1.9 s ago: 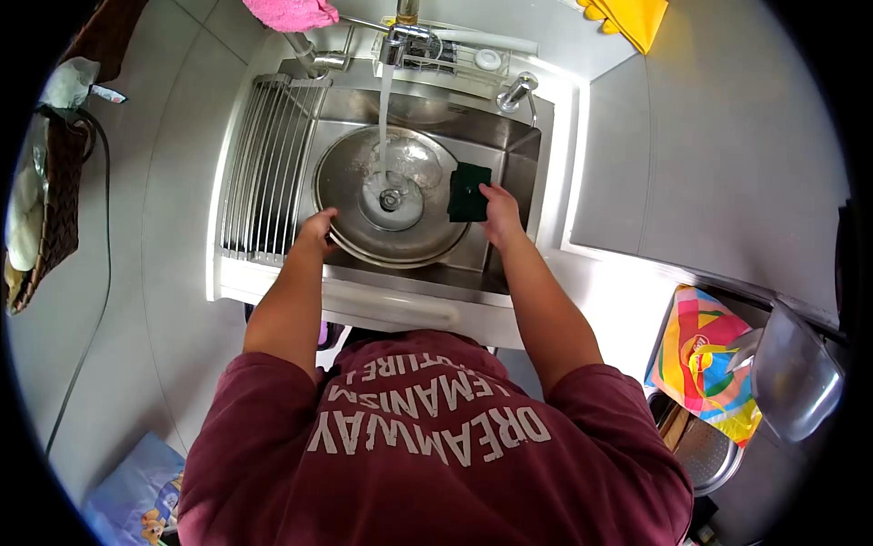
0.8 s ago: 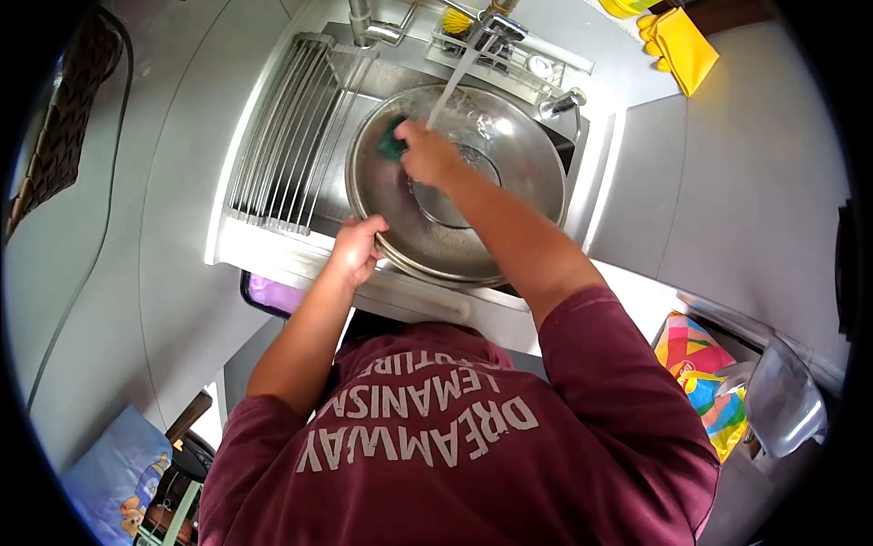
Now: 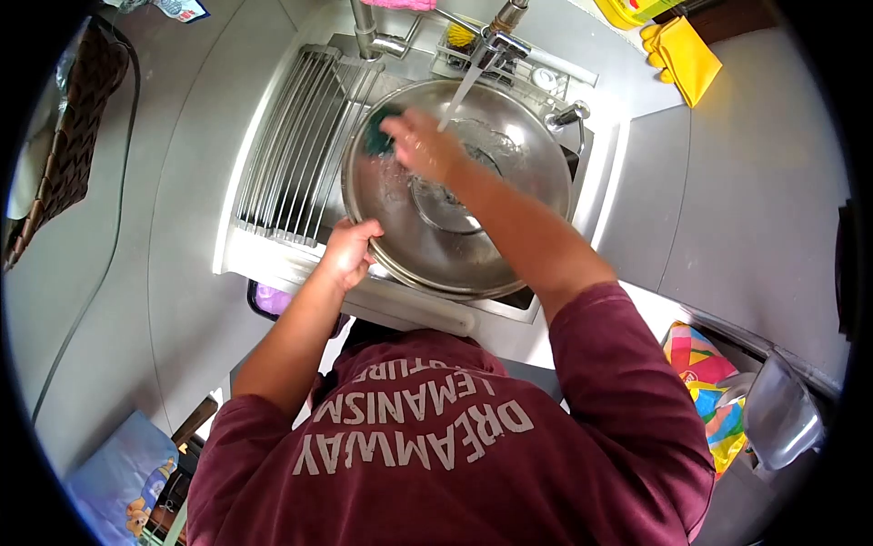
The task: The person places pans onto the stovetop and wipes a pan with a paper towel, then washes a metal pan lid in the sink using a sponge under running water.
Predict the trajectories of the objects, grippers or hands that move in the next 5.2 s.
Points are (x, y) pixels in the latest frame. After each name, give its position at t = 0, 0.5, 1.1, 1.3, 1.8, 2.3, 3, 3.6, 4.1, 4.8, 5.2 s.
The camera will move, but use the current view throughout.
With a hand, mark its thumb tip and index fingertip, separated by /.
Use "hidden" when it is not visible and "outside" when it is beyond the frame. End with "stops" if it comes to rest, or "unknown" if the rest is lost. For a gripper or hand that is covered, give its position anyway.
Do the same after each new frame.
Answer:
round metal pan lid: (457, 190) (459, 199) (442, 176) (450, 187) (444, 194) (427, 176) (444, 191) (460, 192) (466, 207) (442, 174) (431, 170)
dark green sponge: (382, 130) (366, 141) (370, 169) (425, 130) (401, 130) (409, 257) (465, 148) (385, 194) (398, 143) (484, 116) (424, 236)
left hand: (378, 226)/(380, 219) (388, 233)/(391, 222) (375, 224)/(377, 210) (376, 228)/(378, 216) (370, 232)/(372, 225) (365, 233)/(364, 218) (375, 235)/(372, 227) (389, 229)/(389, 219) (395, 233)/(399, 225) (364, 216)/(369, 198) (372, 229)/(370, 214)
right hand: (403, 142)/(391, 127) (389, 149)/(380, 134) (386, 184)/(373, 171) (434, 139)/(428, 128) (410, 146)/(398, 139) (408, 253)/(408, 242) (447, 156)/(456, 135) (386, 187)/(381, 167) (400, 152)/(390, 137) (482, 121)/(489, 96) (424, 238)/(423, 222)

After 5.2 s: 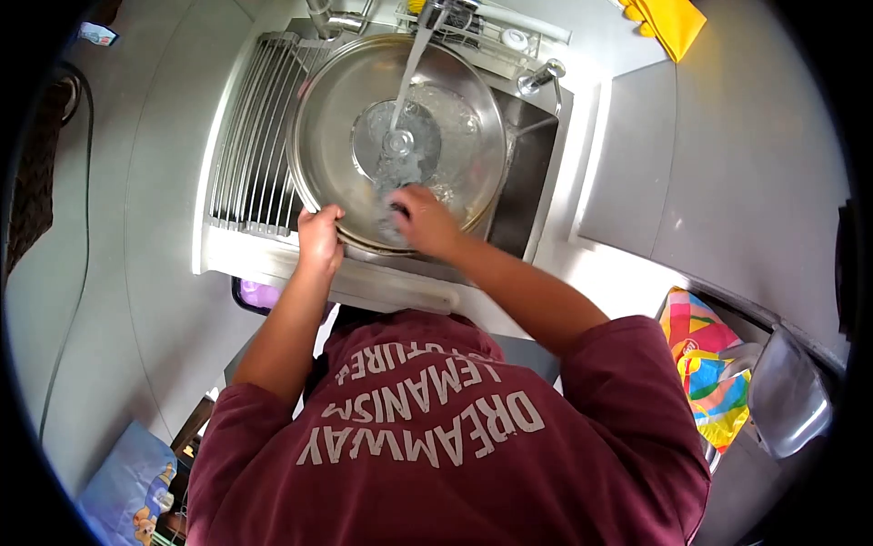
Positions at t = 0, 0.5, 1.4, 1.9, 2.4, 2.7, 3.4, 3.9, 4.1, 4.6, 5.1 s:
round metal pan lid: (397, 143) (410, 151) (448, 175) (445, 190) (447, 172) (444, 163) (416, 140) (433, 147) (430, 149) (445, 157) (446, 155)
dark green sponge: (396, 213) (377, 215) (343, 187) (380, 95) (365, 109) (451, 54) (371, 91) (357, 84) (394, 47) (400, 64) (391, 72)
left hand: (340, 211)/(337, 196) (339, 190)/(349, 185) (365, 218)/(368, 213) (370, 218)/(373, 203) (376, 201)/(382, 183) (371, 201)/(374, 185) (363, 124)/(370, 115) (363, 155)/(372, 143) (363, 158)/(370, 148) (382, 156)/(389, 144) (381, 158)/(388, 143)
right hand: (396, 215)/(394, 198) (371, 213)/(374, 192) (347, 191)/(331, 166) (384, 105)/(373, 99) (380, 107)/(367, 99) (451, 70)/(448, 43) (391, 92)/(375, 77) (357, 103)/(365, 84) (368, 77)/(380, 68) (396, 89)/(402, 84) (387, 92)/(395, 87)

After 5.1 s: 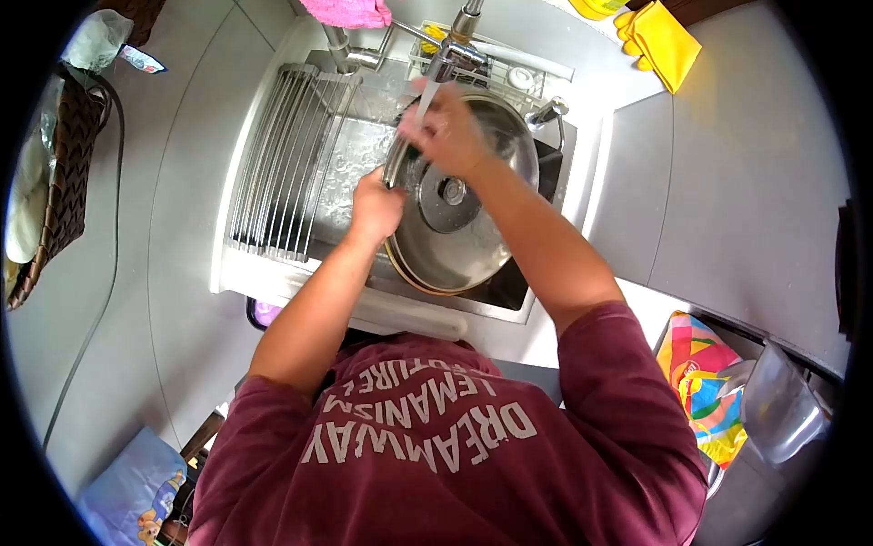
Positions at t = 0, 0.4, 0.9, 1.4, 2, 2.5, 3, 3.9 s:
dark green sponge: (408, 113) (396, 124) (432, 110) (435, 104) (439, 95) (413, 142) (430, 130) hidden
right hand: (404, 132)/(411, 128) (394, 147)/(399, 139) (422, 104)/(429, 99) (414, 124)/(419, 115) (424, 101)/(429, 93) (408, 131)/(417, 120) (420, 129)/(420, 124) (415, 113)/(421, 114)

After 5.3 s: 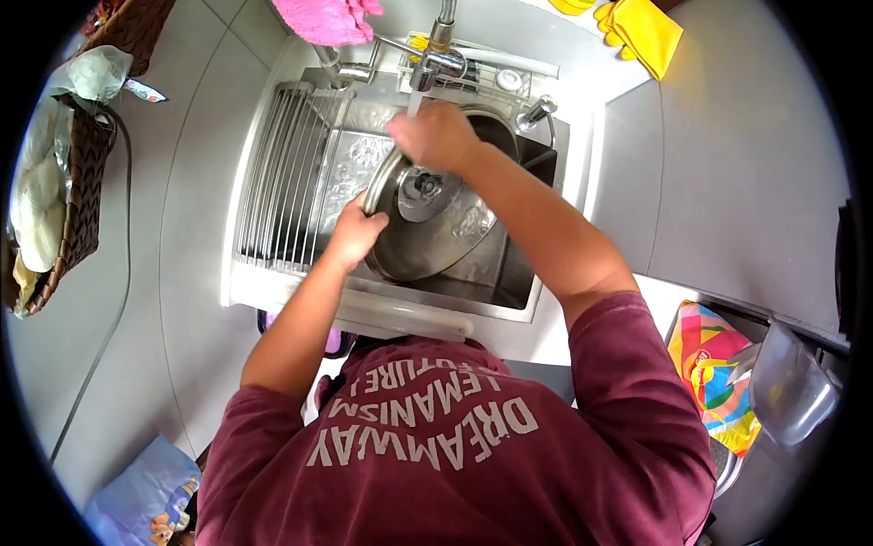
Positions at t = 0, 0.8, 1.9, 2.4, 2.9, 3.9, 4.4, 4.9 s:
round metal pan lid: (435, 190) (449, 190) (435, 190) (438, 188) (435, 187) (418, 186) stops
dark green sponge: hidden (368, 164) hidden hidden hidden (471, 87) (466, 81) (461, 75)
left hand: (385, 217)/(391, 197) (391, 213)/(396, 192) (377, 194)/(384, 177) (381, 203)/(390, 179) (377, 215)/(383, 197) (366, 202)/(376, 177) stops
right hand: (395, 139)/(410, 142) (381, 186)/(375, 174) (378, 156)/(377, 148) (402, 134)/(398, 120) (429, 93)/(440, 104) (461, 88)/(472, 86) (464, 89)/(466, 93) (444, 80)/(462, 71)

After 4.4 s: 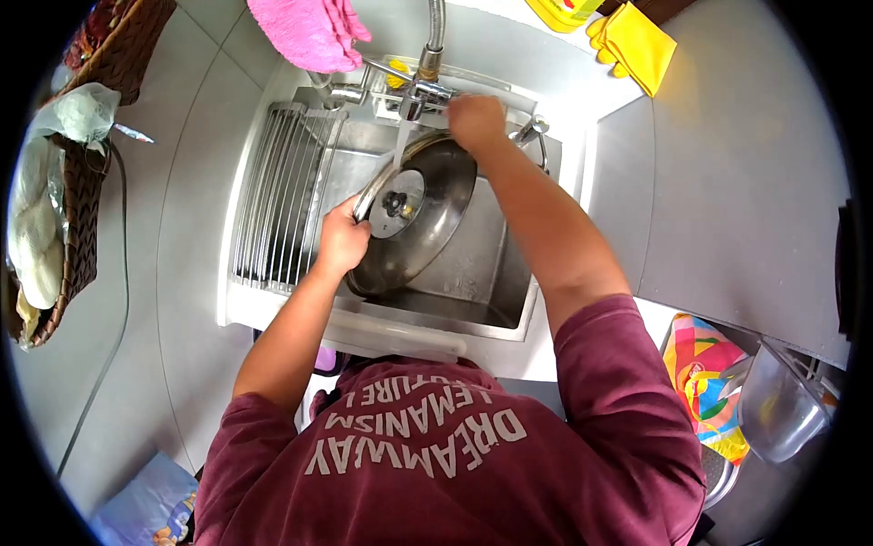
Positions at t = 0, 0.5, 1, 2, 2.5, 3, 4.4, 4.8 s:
round metal pan lid: (406, 209) (403, 209) (434, 213) (423, 217) (429, 215) (431, 216) (427, 217) (406, 212)
dark green sponge: (457, 104) (452, 98) (404, 221) (458, 216) (395, 186) (419, 143) (426, 123) (404, 143)
left hand: (364, 224)/(373, 195) (358, 222)/(367, 198) (373, 215)/(378, 190) (366, 232)/(368, 209) (378, 223)/(386, 201) (386, 218)/(394, 197) (370, 234)/(378, 211) (357, 213)/(366, 197)
right hand: (455, 111)/(457, 115) (435, 103)/(453, 94) (389, 183)/(398, 170) (454, 239)/(465, 208) (400, 198)/(401, 173) (419, 157)/(422, 139) (409, 128)/(423, 127) (381, 161)/(378, 135)

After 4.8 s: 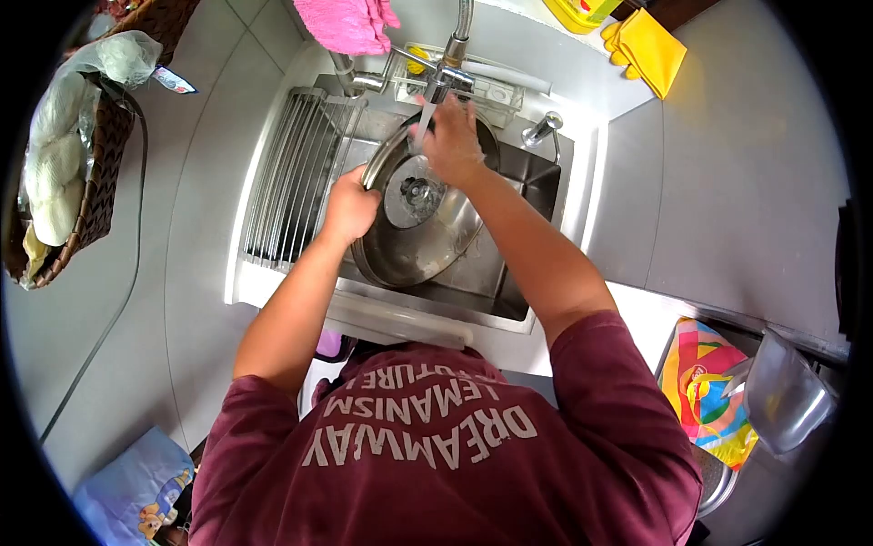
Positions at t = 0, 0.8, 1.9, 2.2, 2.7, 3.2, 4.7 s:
round metal pan lid: (423, 195) (432, 196) (433, 195) (440, 197) (437, 197) (435, 196) (427, 179)
dark green sponge: (424, 128) (489, 109) hidden hidden hidden (494, 109) (528, 157)
left hand: (375, 194)/(384, 179) (373, 223)/(381, 201) (381, 207)/(392, 186) (379, 209)/(386, 194) (375, 212)/(387, 192) (370, 217)/(380, 202) (343, 212)/(343, 196)
right hand: (401, 145)/(400, 119) (474, 108)/(480, 116) (441, 122)/(441, 112) (410, 138)/(424, 137) (403, 138)/(402, 118) (467, 107)/(475, 109) (513, 152)/(515, 154)

